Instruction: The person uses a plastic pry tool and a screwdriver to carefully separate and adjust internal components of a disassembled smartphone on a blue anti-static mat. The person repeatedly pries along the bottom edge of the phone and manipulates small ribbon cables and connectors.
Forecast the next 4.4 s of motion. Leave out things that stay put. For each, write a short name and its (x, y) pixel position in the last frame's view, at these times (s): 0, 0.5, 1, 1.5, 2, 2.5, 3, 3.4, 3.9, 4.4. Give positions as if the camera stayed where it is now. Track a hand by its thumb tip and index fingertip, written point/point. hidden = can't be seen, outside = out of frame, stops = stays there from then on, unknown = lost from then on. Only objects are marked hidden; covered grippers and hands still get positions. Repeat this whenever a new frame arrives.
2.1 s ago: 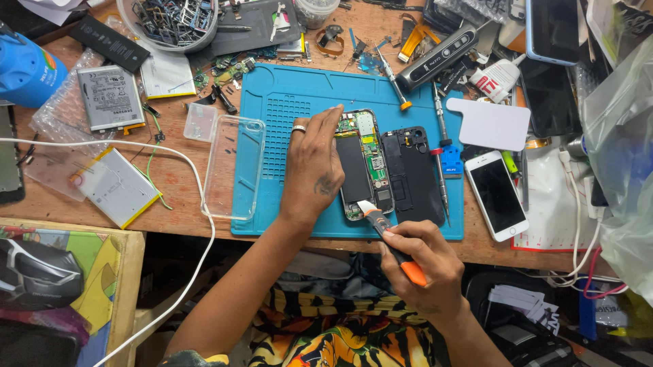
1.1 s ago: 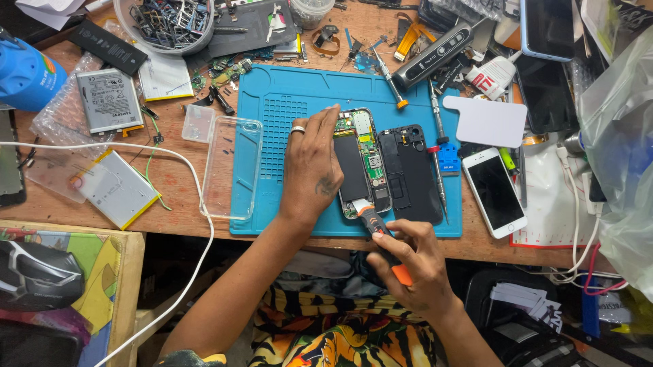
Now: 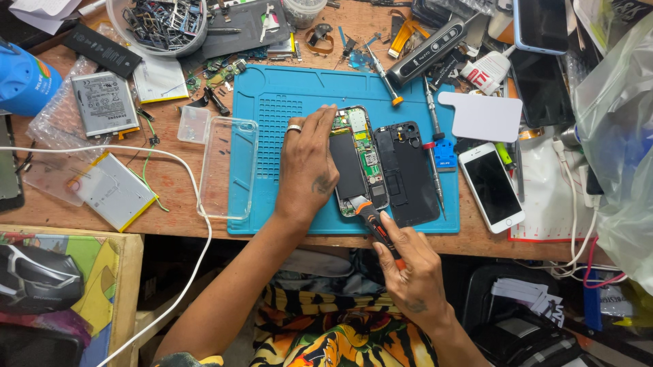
orange and black pry knife: (383, 239) (383, 238) (386, 237) (404, 233) (402, 225) (405, 219) (407, 212) (408, 205) (411, 195) (412, 191)
left hand: (321, 143)/(331, 107) (320, 147)/(332, 111) (320, 149)/(331, 109) (320, 148)/(330, 108) (319, 148)/(330, 109) (318, 149)/(329, 110) (319, 149)/(330, 110) (319, 148)/(331, 109) (338, 143)/(321, 96) (367, 227)/(329, 126)
right hand: (376, 247)/(383, 213) (377, 245)/(383, 212) (379, 245)/(386, 213) (399, 244)/(407, 212) (396, 235)/(399, 205) (398, 229)/(401, 199) (402, 222)/(401, 192) (401, 214)/(402, 185) (402, 207)/(401, 180) (392, 203)/(396, 180)

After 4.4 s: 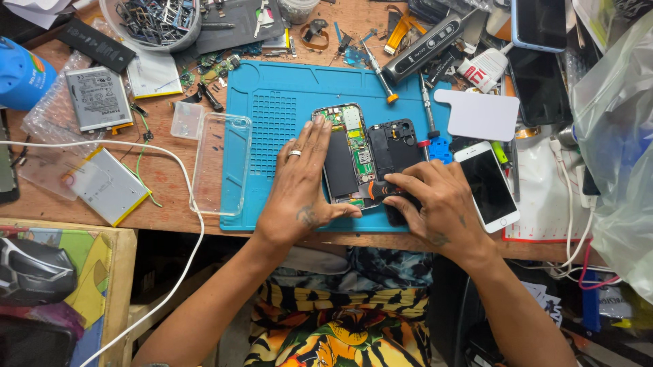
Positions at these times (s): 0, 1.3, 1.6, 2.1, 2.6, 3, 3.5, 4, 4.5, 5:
orange and black pry knife: (406, 190) (405, 189) (405, 188) (404, 189) (403, 187) (403, 187) (404, 189) (405, 191) (410, 201) (404, 203)
left hand: (360, 225)/(323, 122) (362, 220)/(321, 125) (359, 219)/(316, 129) (361, 218)/(318, 130) (360, 218)/(318, 131) (360, 216)/(319, 131) (361, 220)/(321, 133) (362, 219)/(320, 130) (348, 191)/(321, 131) (339, 200)/(322, 129)
right hand: (385, 202)/(390, 178) (387, 200)/(392, 171) (385, 200)/(391, 173) (386, 200)/(390, 175) (384, 198)/(388, 174) (386, 197)/(390, 175) (385, 198)/(390, 177) (386, 205)/(391, 177) (394, 212)/(401, 185) (388, 212)/(394, 187)

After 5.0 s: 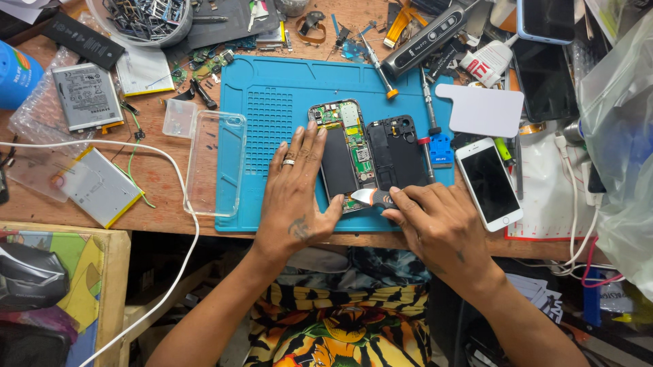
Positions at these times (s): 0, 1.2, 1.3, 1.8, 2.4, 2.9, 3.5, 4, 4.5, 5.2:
left hand: (337, 201)/(319, 128) (328, 193)/(317, 129) (328, 193)/(318, 130) (330, 194)/(317, 132) (323, 183)/(318, 137) (323, 184)/(314, 136) (319, 181)/(313, 140) (317, 183)/(315, 142) (316, 181)/(314, 142) (322, 181)/(319, 142)
right hand: (387, 214)/(394, 189) (383, 208)/(390, 184) (384, 208)/(390, 182) (380, 216)/(388, 194) (381, 217)/(390, 195) (394, 224)/(406, 190) (387, 247)/(389, 232) (409, 187)/(422, 170) (420, 196)/(439, 175) (436, 277)/(450, 252)

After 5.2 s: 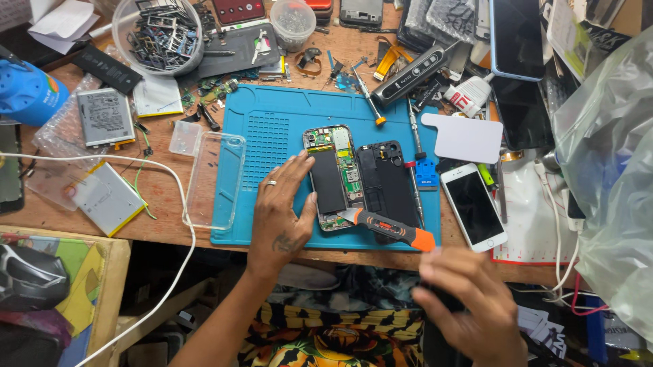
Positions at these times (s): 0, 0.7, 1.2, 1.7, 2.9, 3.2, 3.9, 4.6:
orange and black pry knife: (391, 228) (409, 230) (405, 223) (419, 215) (438, 214) (432, 212) (410, 205) (410, 205)
left hand: (312, 197)/(311, 160) (319, 197)/(315, 163) (340, 213)/(322, 165) (324, 199)/(319, 164) (341, 229)/(333, 217) stops
right hand: (415, 292)/(428, 267) (407, 245)/(408, 218) (403, 239)/(405, 212) (417, 224)/(424, 203) (435, 222)/(450, 211) (427, 225)/(440, 211) (350, 229)/(354, 212) (354, 225)/(354, 210)

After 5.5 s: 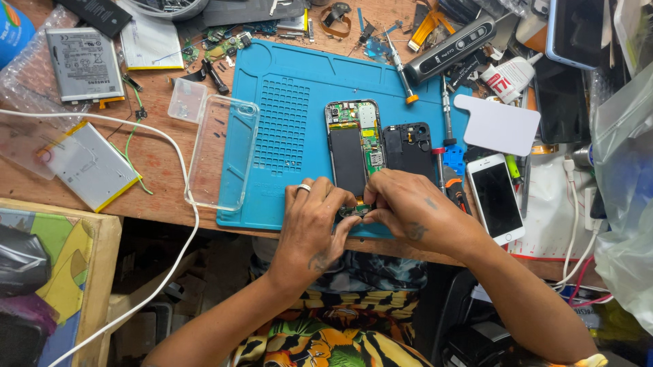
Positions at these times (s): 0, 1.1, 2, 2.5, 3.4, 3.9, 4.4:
left hand: (357, 219)/(351, 206) (352, 220)/(343, 206) (351, 221)/(342, 208) (352, 221)/(343, 213) (345, 210)/(355, 210) (344, 214)/(352, 207) (343, 204)/(344, 198)
right hand: (371, 216)/(374, 200) (360, 211)/(378, 206) (357, 213)/(375, 205) (359, 212)/(377, 209) (384, 220)/(390, 215) (377, 216)/(382, 208) (377, 208)/(382, 201)

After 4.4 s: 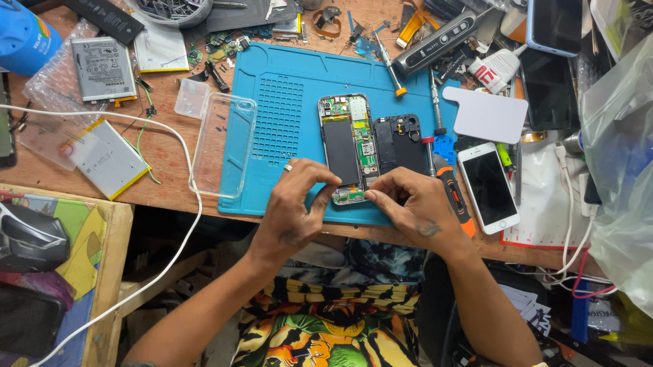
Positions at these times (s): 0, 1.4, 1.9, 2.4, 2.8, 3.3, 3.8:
left hand: (334, 190)/(335, 183) (338, 205)/(329, 195) (348, 209)/(342, 193) (350, 206)/(343, 192) (350, 199)/(344, 193) (348, 187)/(341, 186) (331, 188)/(328, 182)
right hand: (369, 196)/(375, 190) (358, 205)/(365, 188) (359, 204)/(366, 188) (365, 207)/(372, 188) (366, 205)/(372, 185) (365, 191)/(363, 176) (365, 190)/(365, 182)

